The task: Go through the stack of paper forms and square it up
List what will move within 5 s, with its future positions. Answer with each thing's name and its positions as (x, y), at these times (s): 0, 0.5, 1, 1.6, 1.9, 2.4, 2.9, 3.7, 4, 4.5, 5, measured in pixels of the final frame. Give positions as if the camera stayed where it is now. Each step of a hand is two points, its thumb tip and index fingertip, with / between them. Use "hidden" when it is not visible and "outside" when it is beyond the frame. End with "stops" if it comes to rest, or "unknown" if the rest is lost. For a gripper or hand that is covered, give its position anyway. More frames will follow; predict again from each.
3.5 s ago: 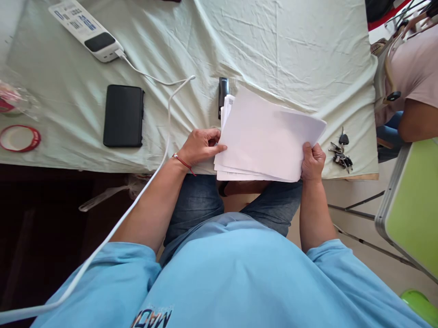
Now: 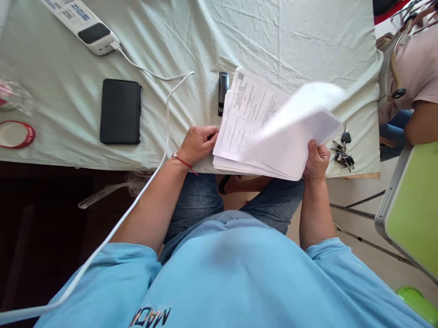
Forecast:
stack of white paper forms: (270, 130) (262, 132) (273, 118) (263, 115) (266, 108) (262, 127) (257, 117) (252, 160) (253, 154) (259, 147) (261, 148)
left hand: (222, 135)/(213, 144) (220, 132)/(222, 139) unknown
right hand: (313, 140)/(307, 140) (301, 137)/(304, 153) (321, 119)/(323, 143) (324, 116)/(322, 138) (330, 110)/(319, 115) (298, 126)/(302, 118) (292, 125)/(297, 116) (287, 142)/(284, 145) (288, 135)/(288, 139) (292, 131)/(293, 135) (294, 133)/(295, 136)

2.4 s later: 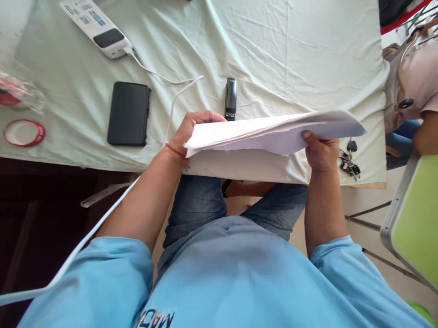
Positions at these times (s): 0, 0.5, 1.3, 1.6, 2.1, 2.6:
stack of white paper forms: (268, 133) (263, 123) (256, 165) (257, 159) (263, 152) (265, 153)
left hand: (225, 127)/(223, 127) (228, 124)/(223, 131) (229, 133)/(223, 144) (225, 129)/(219, 136) (222, 116)/(216, 123) (224, 121)/(226, 104)
right hand: (304, 133)/(308, 125) (298, 132)/(303, 123) (292, 149)/(289, 151) (294, 142)/(293, 145) (297, 138)/(298, 141) (299, 140)/(300, 142)

